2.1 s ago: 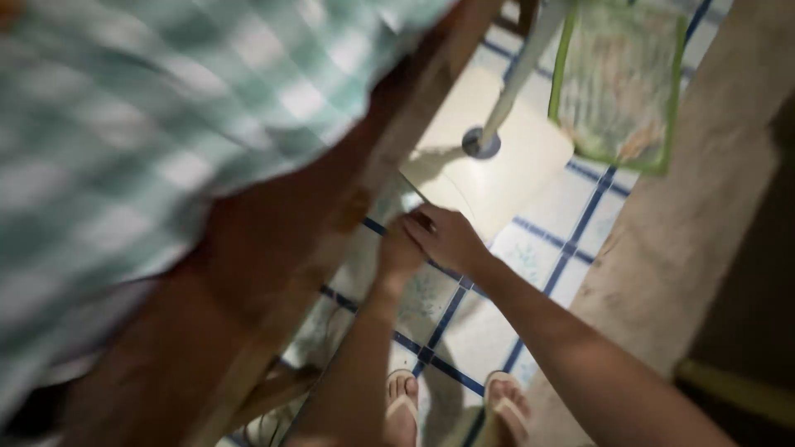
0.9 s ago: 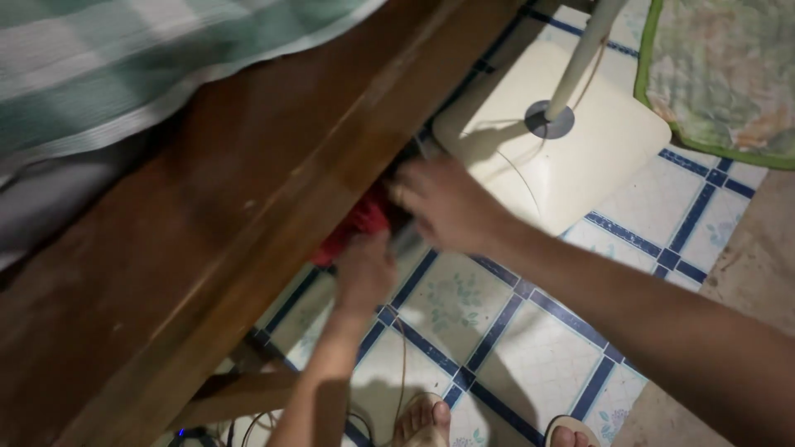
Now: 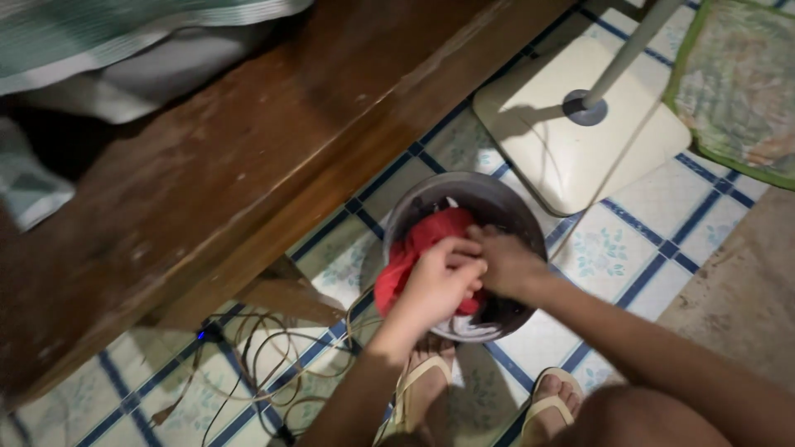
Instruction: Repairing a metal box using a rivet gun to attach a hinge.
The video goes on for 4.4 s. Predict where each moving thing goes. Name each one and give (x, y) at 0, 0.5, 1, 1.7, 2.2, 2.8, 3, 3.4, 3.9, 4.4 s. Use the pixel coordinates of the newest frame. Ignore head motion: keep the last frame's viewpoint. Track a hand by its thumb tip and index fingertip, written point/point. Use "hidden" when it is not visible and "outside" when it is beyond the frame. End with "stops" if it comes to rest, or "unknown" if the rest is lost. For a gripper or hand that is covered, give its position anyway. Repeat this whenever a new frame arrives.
red cloth bag: (422, 255) (422, 255) (430, 251) (422, 260) (417, 261) (418, 260) (423, 255) (401, 258) (408, 252) (396, 267)
yellow-handled pliers: (467, 206) (483, 200) (498, 240) (466, 254) stops
left hand: (479, 265)/(479, 253) (458, 248)/(462, 249) (419, 277)/(396, 255) (426, 274)/(424, 269) (433, 302)/(418, 277) (429, 346)/(441, 326) (400, 290)/(403, 263) (345, 263)/(345, 273) (364, 247)/(372, 241) (337, 256)/(330, 263)
right hand: (472, 284)/(463, 238) (515, 206)/(528, 169) (511, 244)/(502, 232) (450, 291)/(440, 269) (443, 286)/(436, 269) (492, 206)/(491, 216) (462, 239)/(475, 208) (448, 274)/(454, 225) (451, 248)/(446, 232) (430, 303)/(436, 309)

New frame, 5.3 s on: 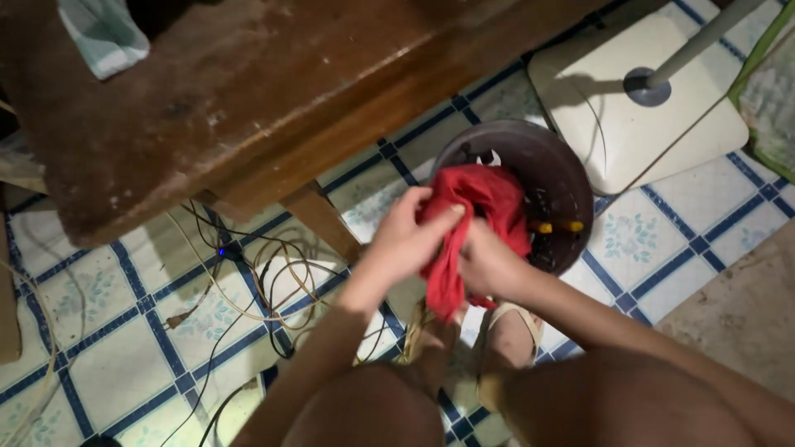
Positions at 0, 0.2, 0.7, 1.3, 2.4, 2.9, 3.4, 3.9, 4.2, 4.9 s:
red cloth bag: (470, 226) (462, 210) (443, 224) (439, 217) (485, 206) (476, 172) (542, 158) stops
black and yellow rivet gun: hidden hidden (448, 228) (449, 254) (538, 204) (577, 268) (512, 228) (556, 245) (524, 280) (377, 199)
clear and yellow Stanley packaging: hidden hidden hidden hidden hidden (621, 117) (587, 89) (570, 76) (663, 16) outside
left hand: (452, 210)/(429, 190) (421, 198)/(426, 197) (382, 212)/(390, 203) (401, 191)/(379, 157) (446, 248)/(457, 209) (461, 171)/(482, 210) (527, 226)/(534, 202) (591, 243)/(608, 185) (568, 293)/(592, 215) (392, 144)/(384, 140)
right hand: (434, 261)/(431, 253) (433, 253)/(427, 195) (436, 249)/(436, 216) (462, 280)/(440, 203) (532, 244)/(526, 186) (602, 403)/(526, 277) (460, 370)/(428, 336) (639, 76)/(591, 97) (743, 45)/(785, 5) (479, 34)/outside

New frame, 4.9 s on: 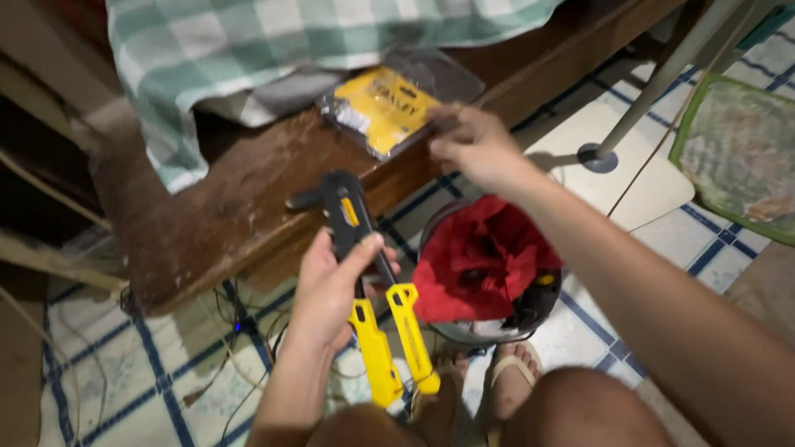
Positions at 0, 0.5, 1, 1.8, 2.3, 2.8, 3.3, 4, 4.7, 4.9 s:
black and yellow rivet gun: (368, 283) (418, 187) (399, 154) (117, 78) hidden outside outside outside outside outside
clear and yellow Stanley packaging: (395, 102) (396, 56) (396, 56) (396, 56) (396, 56) hidden hidden hidden hidden hidden
left hand: (375, 238)/(369, 234) (411, 115)/(393, 105) (383, 16)/(416, 75) outside unknown
right hand: (435, 144)/(429, 113) (501, 186)/(428, 244) (603, 210)/(469, 233) (559, 316)/(451, 217) (238, 269)/(265, 241) (52, 302)/(42, 267) outside outside outside outside

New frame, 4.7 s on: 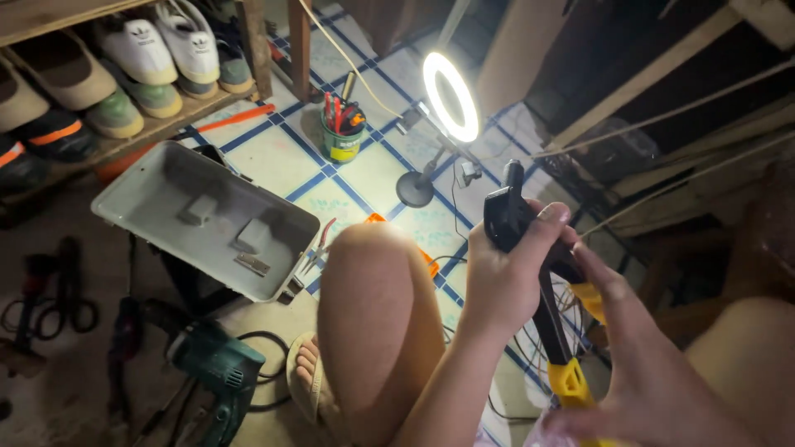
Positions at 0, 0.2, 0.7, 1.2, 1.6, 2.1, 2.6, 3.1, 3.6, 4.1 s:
black and yellow rivet gun: (544, 286) (529, 290) (457, 306) (353, 319) (257, 366) (145, 424) outside outside outside outside
left hand: (555, 211)/(556, 219) (539, 225)/(546, 228) (513, 309)/(493, 277) (385, 312)/(362, 288) (243, 360)/(242, 356) outside/(74, 446) outside (6, 442)/outside (3, 431)/outside outside/(1, 420)
right hand: (543, 411)/(589, 255) (545, 411)/(584, 256) (510, 297)/(478, 271) unknown

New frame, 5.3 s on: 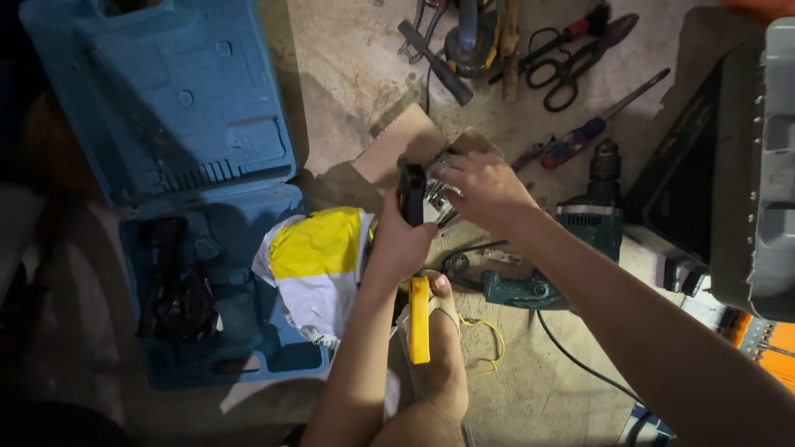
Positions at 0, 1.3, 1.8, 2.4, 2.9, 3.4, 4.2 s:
black and yellow rivet gun: (416, 255) (406, 269) (620, 409) hidden hidden hidden outside
small cardboard box of rivets: (422, 168) (500, 343) stops
silver rivet: hidden (461, 172) outside hidden hidden hidden outside
left hand: (433, 225)/(407, 187) (430, 246)/(415, 206) outside/(787, 328) unknown
right hand: (453, 189)/(436, 175) (474, 167)/(468, 161) outside unknown

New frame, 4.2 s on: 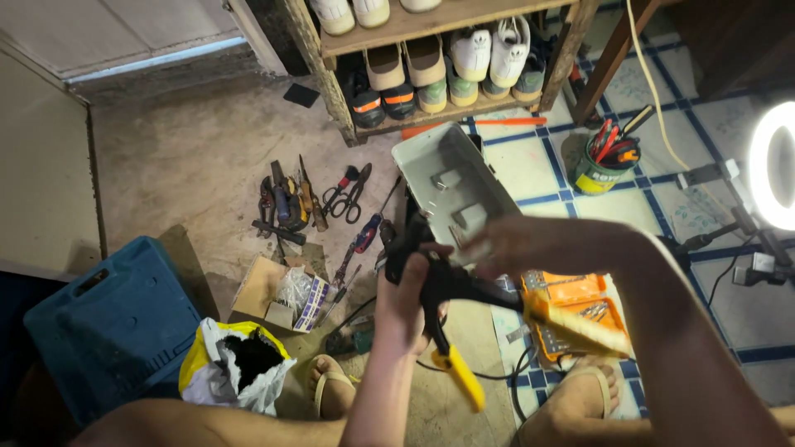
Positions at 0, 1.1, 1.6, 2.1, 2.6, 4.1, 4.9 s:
black and yellow rivet gun: (462, 298) (425, 302) (438, 319) (443, 329) (452, 333) (440, 334) (460, 342)
silver rivet: (422, 214) (374, 250) (399, 273) (415, 285) (423, 292) (405, 295) (440, 299)
grey toolbox lid: (453, 189) (457, 221) (459, 204) (498, 182) (549, 190) (453, 199) (453, 199)
small metal hinge: hidden (464, 263) (464, 263) (499, 229) (534, 233) hidden (431, 248)
left hand: (422, 256)/(450, 255) (399, 291)/(413, 279) (417, 308)/(428, 304) (430, 317)/(441, 316) (438, 321)/(445, 321) (426, 325)/(429, 322) (446, 324)/(454, 326)
right hand: (479, 255)/(466, 230) (521, 250)/(518, 246) (493, 259)/(493, 241) (518, 268)/(506, 260) (532, 274)/(527, 266) (446, 250)/(448, 230) (439, 250)/(437, 241)

